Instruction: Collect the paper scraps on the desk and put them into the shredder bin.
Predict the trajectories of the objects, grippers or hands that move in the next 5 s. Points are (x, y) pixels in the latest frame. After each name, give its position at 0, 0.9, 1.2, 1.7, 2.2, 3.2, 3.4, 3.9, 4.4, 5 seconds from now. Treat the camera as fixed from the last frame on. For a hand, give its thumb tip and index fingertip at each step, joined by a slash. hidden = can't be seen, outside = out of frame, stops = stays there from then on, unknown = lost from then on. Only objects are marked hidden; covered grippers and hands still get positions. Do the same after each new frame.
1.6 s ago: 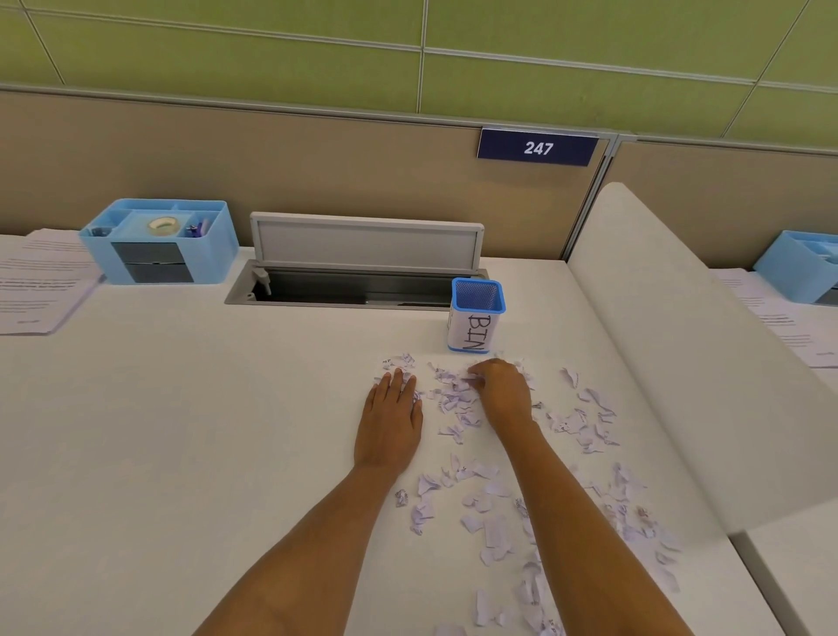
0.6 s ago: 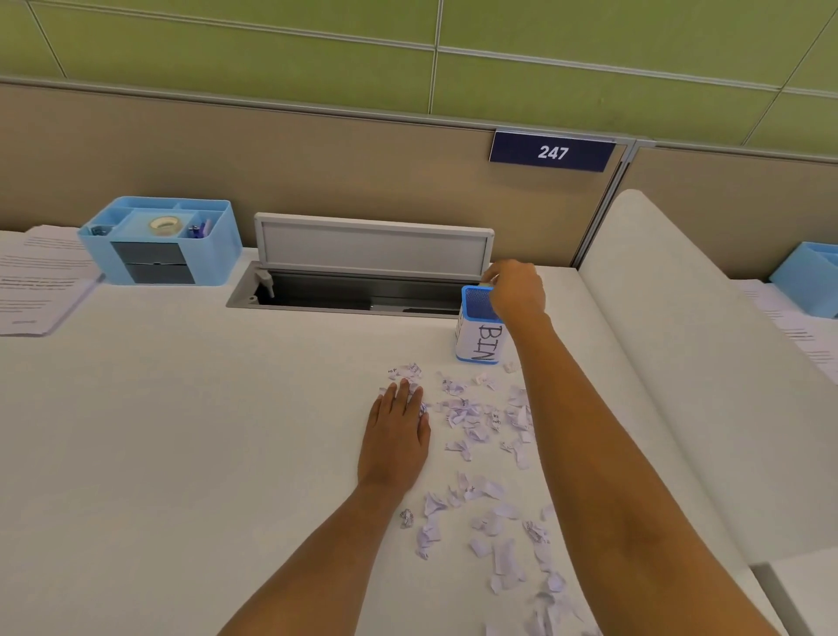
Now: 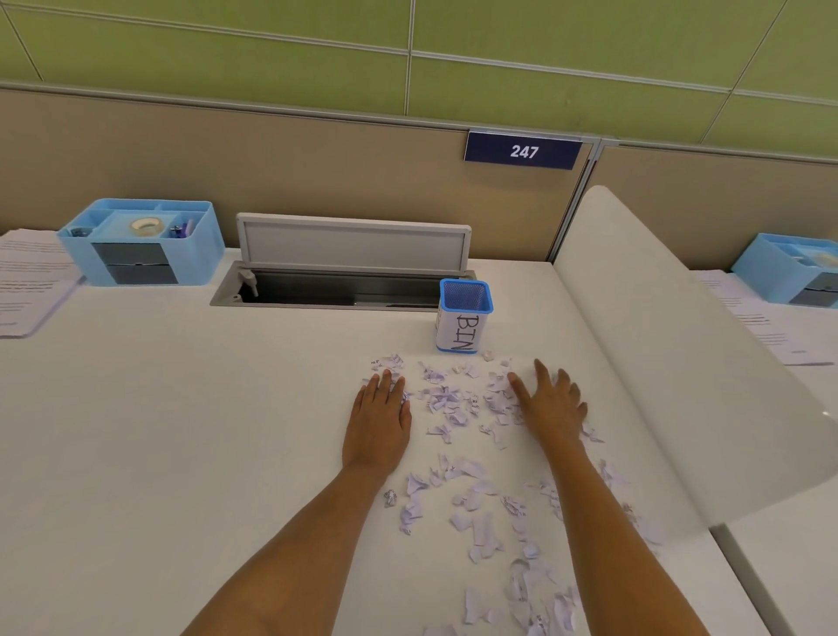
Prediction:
bunch of paper scraps: (388, 363) (388, 363) (388, 363) (388, 363) (388, 363) (388, 363) (388, 363) (392, 383) (396, 401) (398, 414)
left hand: (402, 398)/(397, 370) (403, 399)/(397, 373) (404, 397)/(399, 368) (402, 410)/(395, 397) (388, 421)/(379, 391) (394, 421)/(383, 379) (400, 409)/(378, 371) (417, 383)/(408, 345) (401, 400)/(394, 371) (374, 424)/(384, 431)
right hand: (513, 377)/(538, 363) (478, 281)/(480, 276) (455, 295)/(463, 288) (455, 376)/(474, 354) (450, 402)/(444, 390) (450, 284)/(460, 272) (466, 294)/(469, 283) (468, 366)/(485, 345) (420, 410)/(433, 379) (447, 423)/(437, 416)

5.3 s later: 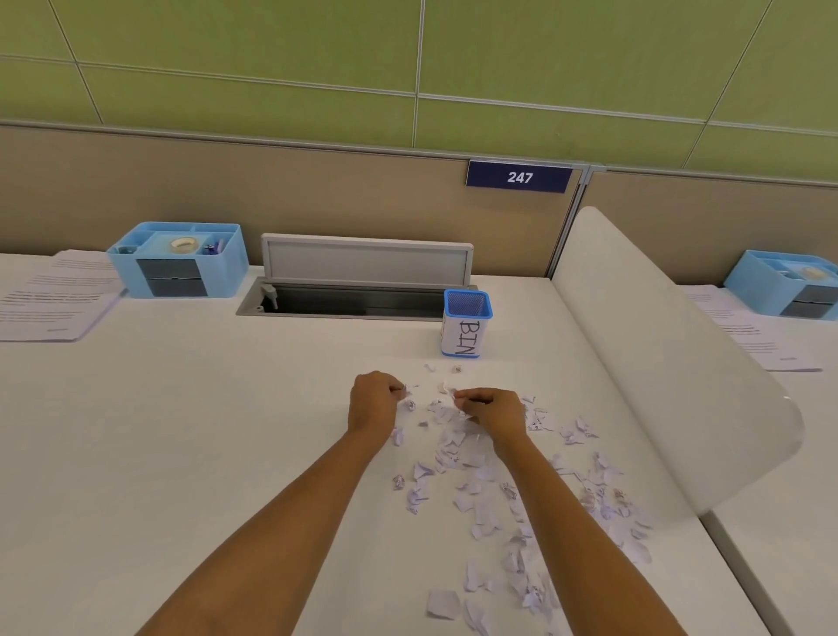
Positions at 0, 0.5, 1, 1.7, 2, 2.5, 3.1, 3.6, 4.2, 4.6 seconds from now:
bunch of paper scraps: (405, 393) (450, 306) (471, 302) hidden hidden hidden hidden hidden hidden hidden
bunch of paper scraps: (454, 395) (497, 322) (495, 283) hidden hidden hidden hidden hidden hidden hidden
bunch of paper scraps: hidden hidden hidden hidden hidden hidden (481, 442) (495, 388) (474, 303) hidden
left hand: (397, 387)/(400, 388) (449, 303)/(442, 302) (476, 301)/(464, 293) (441, 274)/(436, 274) (439, 338)/(431, 330) (443, 425)/(433, 404) (428, 452)/(420, 417) (400, 442)/(397, 411) (393, 398)/(392, 418) (394, 401)/(391, 401)
right hand: (462, 400)/(460, 392) (497, 319)/(495, 312) (499, 283)/(498, 280) (472, 295)/(470, 286) (519, 335)/(518, 328) (483, 417)/(491, 400) (486, 444)/(481, 437) (496, 378)/(501, 369) (468, 293)/(480, 295) (462, 292)/(472, 292)

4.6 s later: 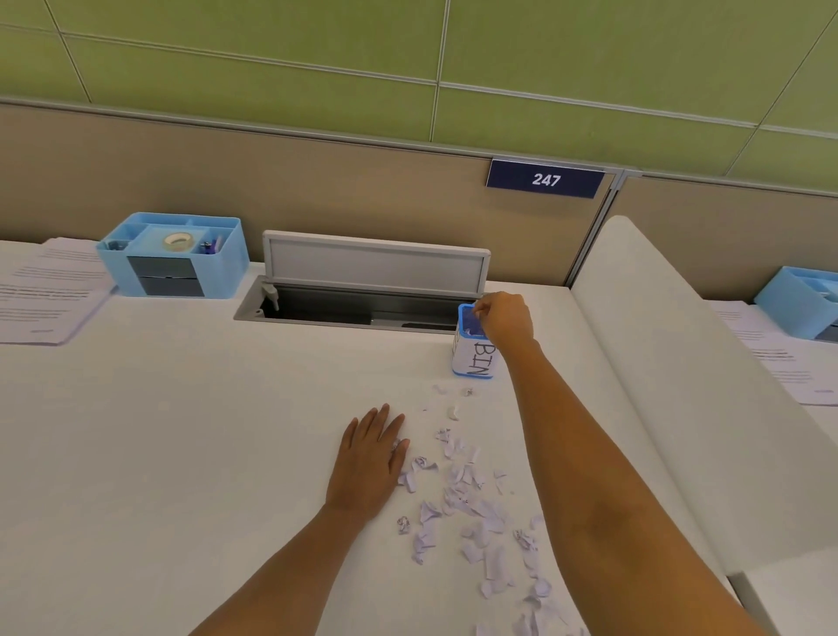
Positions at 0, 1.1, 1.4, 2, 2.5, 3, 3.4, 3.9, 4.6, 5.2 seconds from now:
bunch of paper scraps: hidden hidden hidden hidden hidden (475, 493) (486, 461) (492, 318) hidden hidden
left hand: (401, 432)/(396, 424) (389, 553)/(384, 530) (392, 581)/(384, 537) (382, 589)/(384, 565) (382, 563)/(381, 542) (390, 531)/(384, 501) (392, 507)/(388, 471) (391, 457)/(390, 443) stops
right hand: (479, 309)/(489, 309) (567, 510)/(569, 487) (648, 585)/(661, 569) (469, 599)/(457, 538) (455, 587)/(433, 527) (476, 498)/(468, 472) (494, 448)/(489, 438) (495, 299)/(500, 300) (463, 338)/(460, 329) (418, 431)/(428, 409)

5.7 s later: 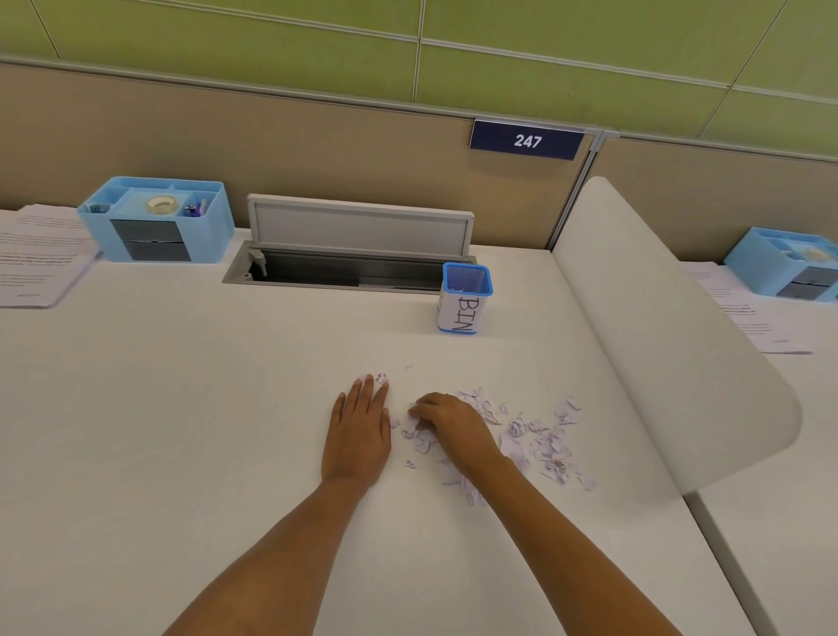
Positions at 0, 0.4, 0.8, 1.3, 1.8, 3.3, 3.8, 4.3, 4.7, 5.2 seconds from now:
bunch of paper scraps: (419, 422) (454, 313) (458, 275) hidden hidden hidden hidden hidden hidden hidden
bunch of paper scraps: hidden hidden hidden hidden hidden hidden hidden hidden (448, 427) (475, 405)
left hand: (380, 414)/(380, 394) (381, 413)/(381, 393) (380, 414)/(380, 394) (380, 413)/(379, 396) (380, 413)/(380, 397) (381, 414)/(381, 396) (380, 410)/(378, 385) (427, 395)/(418, 365) (445, 452)/(434, 427) (398, 429)/(409, 416)
right hand: (422, 428)/(411, 414) (452, 311)/(456, 304) (454, 274)/(466, 269) (528, 329)/(521, 319) (531, 391)/(545, 384) (471, 271)/(478, 270) (489, 249)/(490, 249) (462, 356)/(462, 343) (447, 426)/(438, 406) (475, 403)/(470, 391)

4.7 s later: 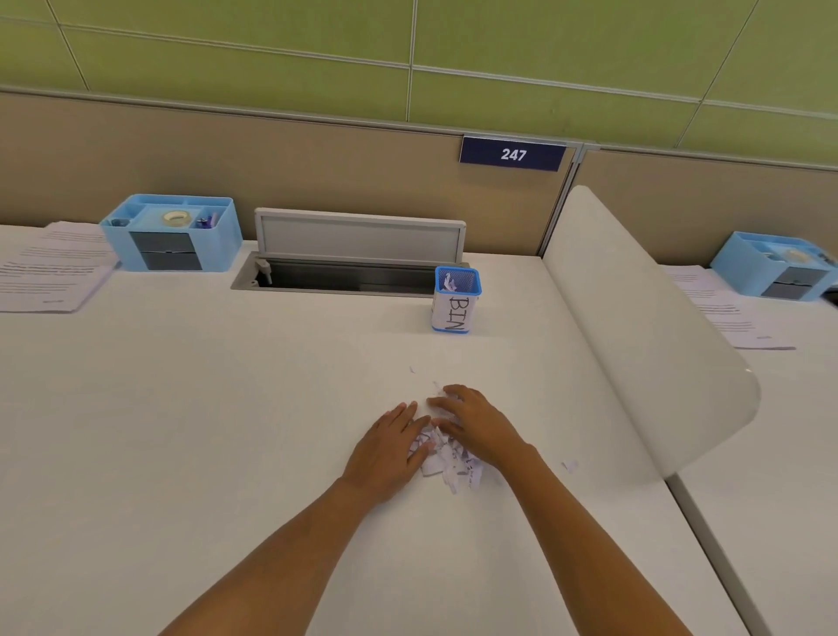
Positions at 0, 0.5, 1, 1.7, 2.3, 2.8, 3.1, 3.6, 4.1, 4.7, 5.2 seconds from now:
bunch of paper scraps: hidden (405, 415) (424, 310) (447, 269) hidden hidden hidden hidden hidden hidden hidden
bunch of paper scraps: (440, 417) (464, 394) (470, 282) hidden hidden hidden hidden hidden hidden hidden hidden
bunch of paper scraps: hidden hidden hidden hidden hidden (481, 440) (481, 440) (469, 436) (478, 409) (469, 286) (449, 279)
left hand: (435, 435)/(427, 417) (392, 416)/(403, 405) (422, 304)/(418, 298) (449, 259)/(446, 257) (473, 263)/(463, 253) (437, 389)/(431, 373) (416, 433)/(409, 442) (404, 468)/(395, 464) (388, 449)/(377, 441) (369, 398)/(369, 396) (369, 394)/(369, 390)
right hand: (438, 416)/(431, 398) (464, 392)/(460, 381) (472, 272)/(475, 271) (481, 252)/(480, 253) (499, 280)/(496, 277) (498, 378)/(500, 367) (539, 430)/(554, 415) (460, 456)/(462, 428) (497, 416)/(483, 400) (478, 282)/(480, 278) (450, 268)/(461, 262)

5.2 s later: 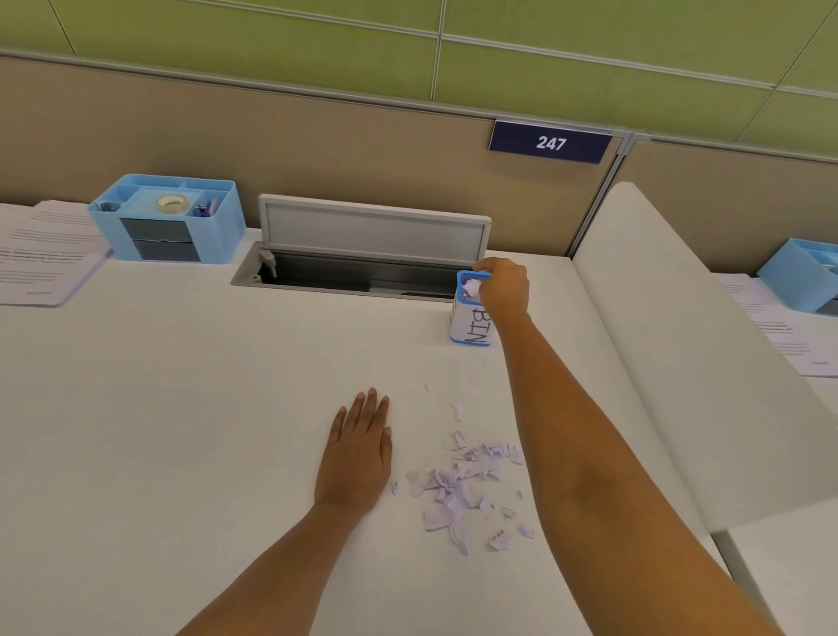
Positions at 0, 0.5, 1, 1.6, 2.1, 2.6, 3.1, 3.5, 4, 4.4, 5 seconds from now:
bunch of paper scraps: (458, 483) hidden hidden (466, 442) (437, 415) (455, 385) (476, 286) (482, 289) (482, 289) (482, 289) hidden
bunch of paper scraps: hidden hidden hidden hidden hidden hidden (448, 403) (448, 403) (435, 408) (424, 412) (473, 284)
right hand: (476, 275)/(487, 268) (401, 450)/(392, 437) (446, 419)/(442, 410) (462, 445)/(515, 429) (425, 426)/(425, 402) (462, 379)/(458, 371) (480, 272)/(490, 277) (494, 271)/(499, 269) (424, 401)/(430, 376) (418, 451)/(424, 429) (470, 284)/(479, 281)

